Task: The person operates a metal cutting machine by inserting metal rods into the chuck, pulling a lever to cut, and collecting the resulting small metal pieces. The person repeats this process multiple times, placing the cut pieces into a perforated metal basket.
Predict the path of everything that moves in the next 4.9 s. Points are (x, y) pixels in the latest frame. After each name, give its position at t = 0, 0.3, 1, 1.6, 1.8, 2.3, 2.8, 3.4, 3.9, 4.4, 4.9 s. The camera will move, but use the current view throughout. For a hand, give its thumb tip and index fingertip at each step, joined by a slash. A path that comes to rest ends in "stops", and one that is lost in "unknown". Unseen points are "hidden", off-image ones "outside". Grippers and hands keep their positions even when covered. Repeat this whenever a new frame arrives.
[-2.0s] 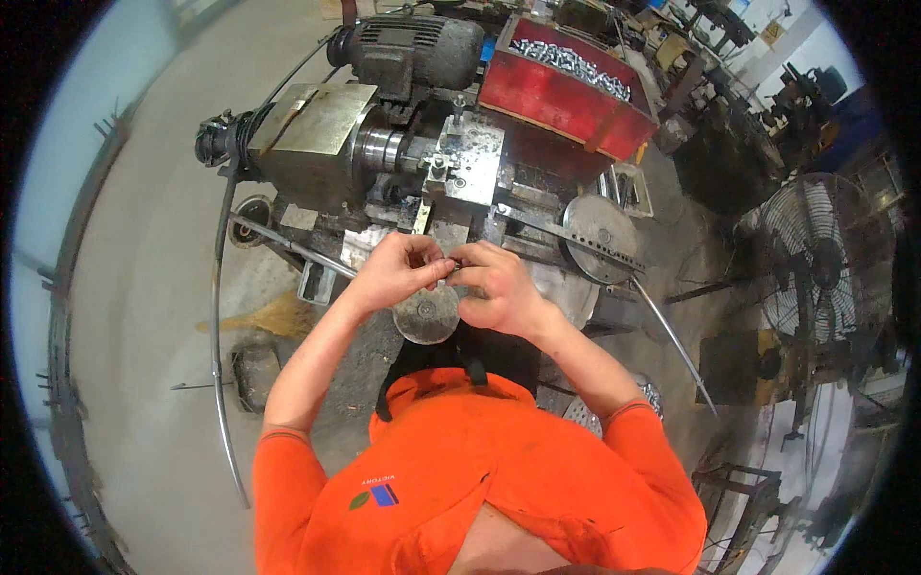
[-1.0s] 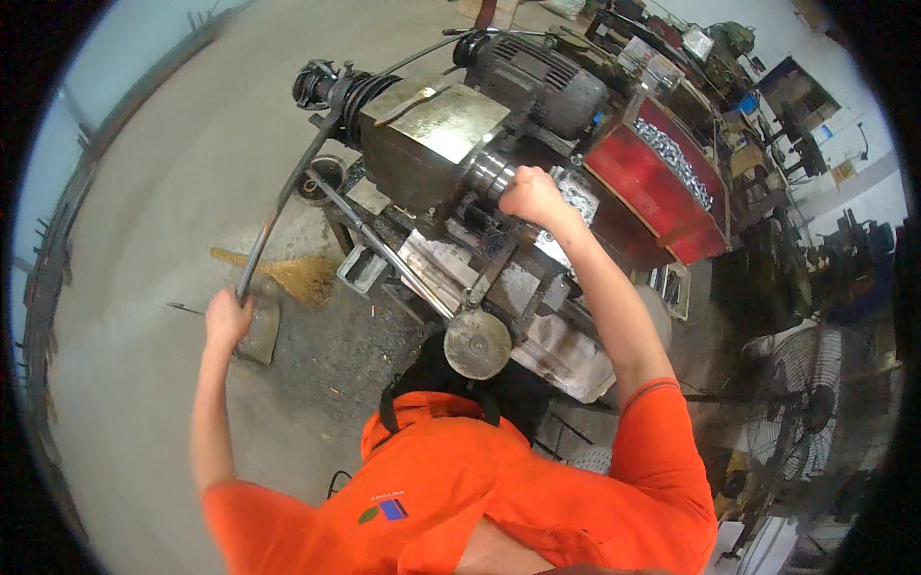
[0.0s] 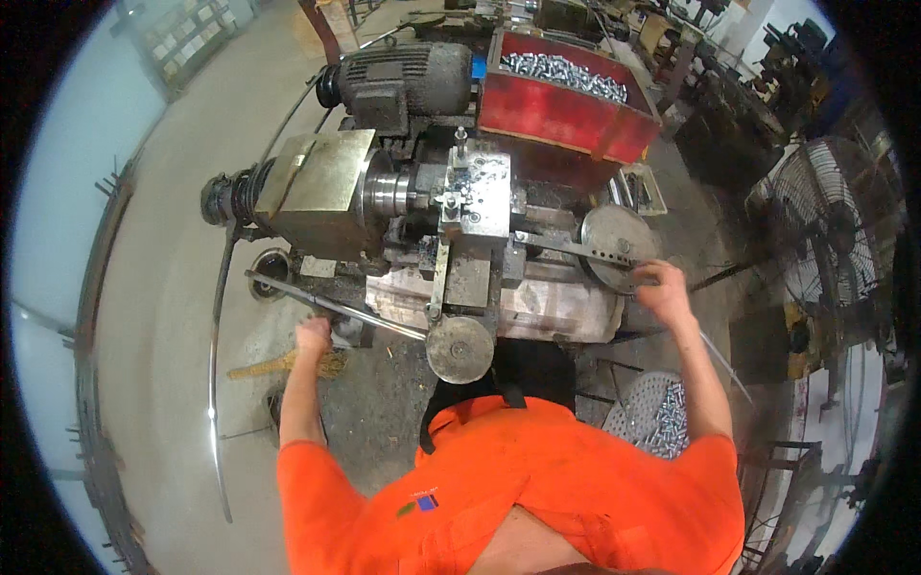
long curved steel lever: (213, 352) (213, 352) (213, 352) (213, 352) (213, 352) (213, 352) (213, 352) (252, 357) (249, 343) (254, 333) (253, 330)
steel feed lever with large disc: (715, 351) (702, 335) (626, 375) (701, 340) (711, 329) stops
left hand: (329, 338)/(323, 326) (312, 327)/(305, 318) (294, 277)/(298, 288) (304, 278)/(311, 294) (279, 295)/(290, 302) (366, 322)/(350, 330) (343, 353)/(332, 344) (269, 376)/(256, 392) (265, 342)/(266, 341) stops
right hand: (642, 290)/(639, 271) (706, 350)/(712, 339) (610, 427)/(606, 412) (705, 356)/(722, 340) (682, 335)/(709, 309) (590, 388)/(591, 371) (579, 275)/(574, 250) (416, 214)/(416, 204) (568, 149)/(558, 109) (669, 363)/(677, 356) (634, 408)/(636, 409)

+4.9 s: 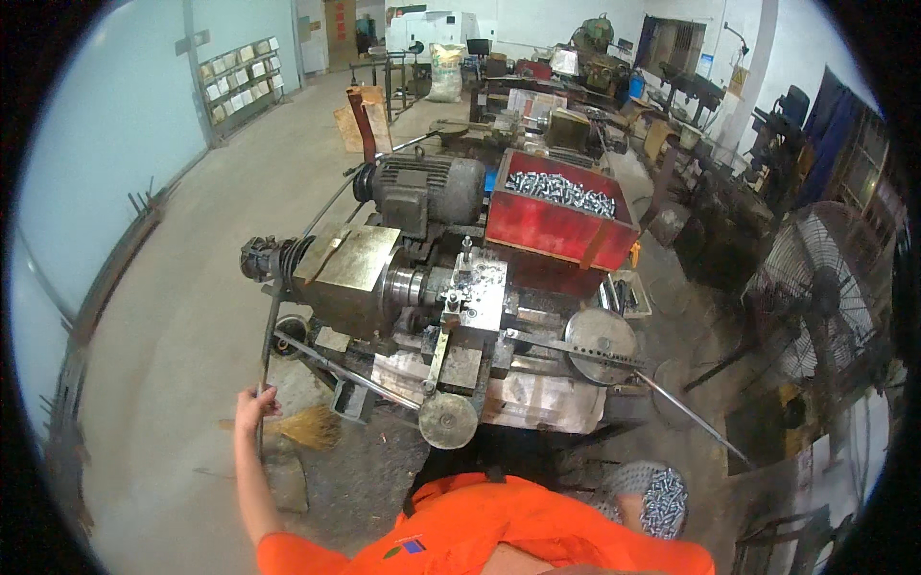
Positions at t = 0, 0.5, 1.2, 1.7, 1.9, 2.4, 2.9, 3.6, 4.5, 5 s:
long curved steel lever: (262, 379) (254, 362) (243, 354) (276, 389) (276, 389) (276, 389) (276, 389) (223, 400) stops
steel feed lever with large disc: (696, 418) (696, 418) (696, 418) (696, 418) (696, 418) (696, 418) (696, 418) hidden (689, 411) (636, 458)
small shiny metal piece: hidden hidden hidden (465, 405) (446, 397) (458, 399) (426, 293) hidden (424, 294) (424, 294)
left hand: (272, 388)/(272, 392) (249, 389)/(252, 388) (246, 383)/(246, 384) (420, 380)/(427, 387) (438, 386)/(449, 389) (456, 402)/(451, 408) (273, 372)/(275, 359) (214, 439)/(210, 436) (324, 403)/(319, 392) (311, 346)/(310, 354)
right hand: (619, 498)/(621, 499) (639, 512)/(640, 515) (609, 516)/(612, 519) (470, 443)/(464, 428) (466, 438)/(467, 432) (469, 439)/(467, 423) (438, 315)/(439, 306) (436, 307)/(436, 302) (668, 399)/(673, 377) (632, 492)/(638, 484)

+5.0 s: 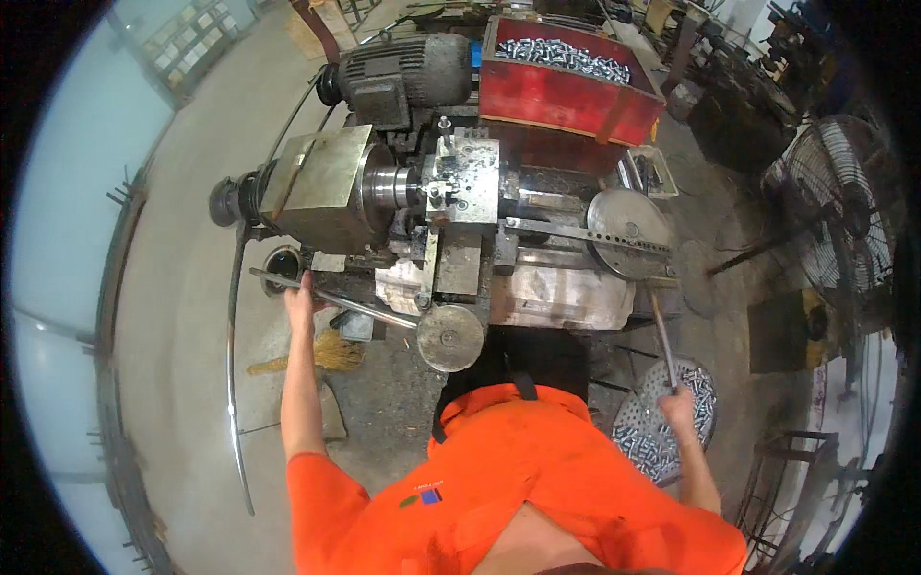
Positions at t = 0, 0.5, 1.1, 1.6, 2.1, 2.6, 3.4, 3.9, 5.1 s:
long curved steel lever: (230, 359) (230, 359) (230, 359) (230, 359) (230, 359) (257, 335) (239, 311) (234, 308) (258, 372)
steel feed lever with large disc: (668, 359) (634, 361) (730, 308) stops
left hand: (306, 271)/(309, 278) (306, 272)/(311, 280) (290, 287)/(302, 290) (364, 319)/(353, 326) (319, 325)/(314, 319) (273, 362)/(262, 376) (247, 333)/(250, 333) (246, 331)/(247, 330) (496, 289)/(497, 292)
right hand: (663, 400)/(669, 391) (622, 406)/(623, 399) (692, 307)/(713, 283) (616, 359)/(619, 342) (470, 205)/(459, 184) (417, 205)/(419, 194) (679, 363)/(684, 350) (612, 430)/(617, 431) (527, 336)/(507, 302)

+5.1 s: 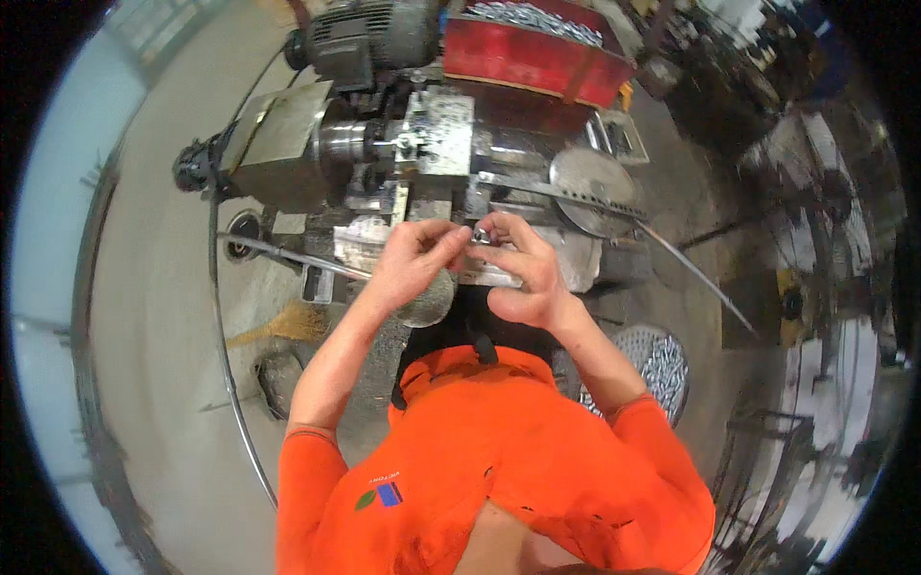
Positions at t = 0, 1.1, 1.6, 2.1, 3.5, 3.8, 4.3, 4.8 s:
long curved steel lever: (222, 342) (222, 342) (228, 318) (180, 297) (191, 325) stops
steel feed lever with large disc: (699, 275) (699, 275) (699, 275) (699, 275) (610, 319) (638, 323) (698, 269) (705, 279)
small shiny metal piece: (479, 236) hidden hidden (399, 143) hidden hidden (380, 148) (380, 148)
left hand: (466, 238)/(466, 244) (201, 313)/(193, 295) (235, 372)/(225, 370) (183, 311)/(176, 299) (264, 236)/(266, 239) (262, 240)/(263, 250) (272, 261)/(274, 266) (325, 293)/(312, 296)
right hand: (498, 287)/(477, 251) (394, 151)/(396, 145) (395, 150)/(392, 148) (404, 158)/(391, 144) (590, 374)/(593, 361) (626, 363)/(634, 355) (649, 283)/(681, 261) (591, 311)/(593, 293)

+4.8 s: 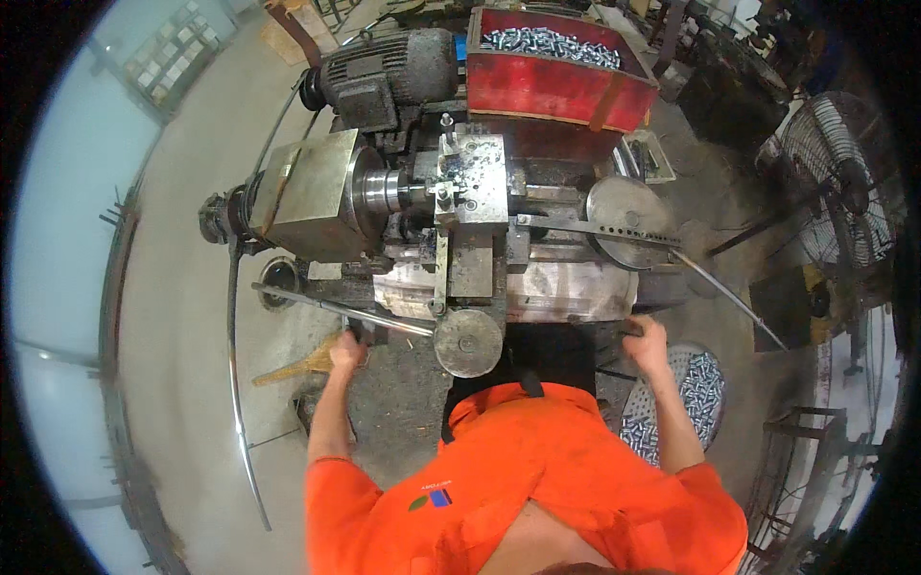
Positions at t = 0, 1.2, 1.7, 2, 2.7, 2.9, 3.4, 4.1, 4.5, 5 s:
long curved steel lever: (233, 371) (255, 351) (231, 328) (227, 332) (262, 336) (256, 343) (269, 390) (222, 368) stops
small shiny metal piece: (412, 191) (495, 46) hidden hidden hidden hidden hidden hidden hidden hidden
small shiny metal piece: hidden hidden hidden hidden (637, 339) (561, 261) hidden hidden (415, 190) (415, 190)
left hand: (364, 336)/(351, 338) (272, 365)/(267, 368) (243, 348)/(250, 343) (243, 351)/(244, 343) (270, 334)/(262, 317) (300, 329)/(290, 309) (289, 432)/(274, 424) (216, 408)/(211, 402) (356, 334)/(345, 328) (316, 323)/(306, 313)
right hand: (630, 338)/(630, 320) (512, 94)/(494, 59) (672, 382)/(675, 369) (627, 438)/(625, 431) (631, 362)/(628, 347) (574, 296)/(559, 277) (421, 197)/(423, 190) (421, 196)/(431, 188) (571, 232)/(563, 211) (728, 316)/(739, 300)

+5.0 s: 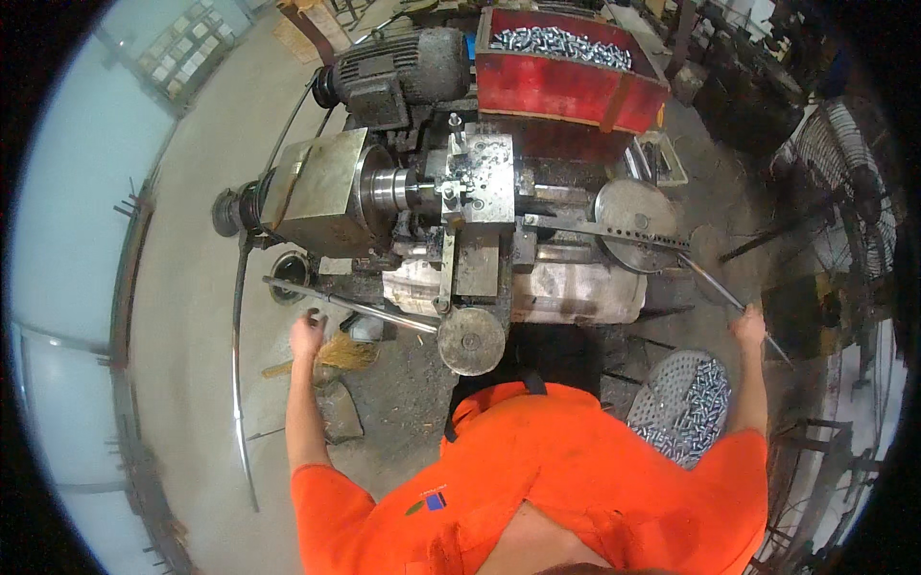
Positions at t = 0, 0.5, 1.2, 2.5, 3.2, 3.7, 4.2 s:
long curved steel lever: (236, 362) (236, 362) (236, 362) (246, 357) (267, 338) (227, 327) (218, 330)
steel feed lever with large disc: (737, 303) (659, 354) (732, 301) (752, 310) stops
small shiny metal piece: (420, 188) (420, 188) (420, 188) (420, 190) (494, 45) hidden hidden
left hand: (324, 318)/(315, 309) (312, 284)/(316, 289) (317, 280)/(322, 291) (237, 334)/(233, 329) (284, 368)/(280, 371) (246, 350)/(255, 344) (243, 356)/(245, 346)
right hand: (736, 320)/(747, 304) (645, 402)/(646, 389) (735, 313)/(750, 297) (444, 205)/(437, 190) (502, 90)/(488, 62) (681, 372)/(686, 358) (639, 438)/(639, 426)

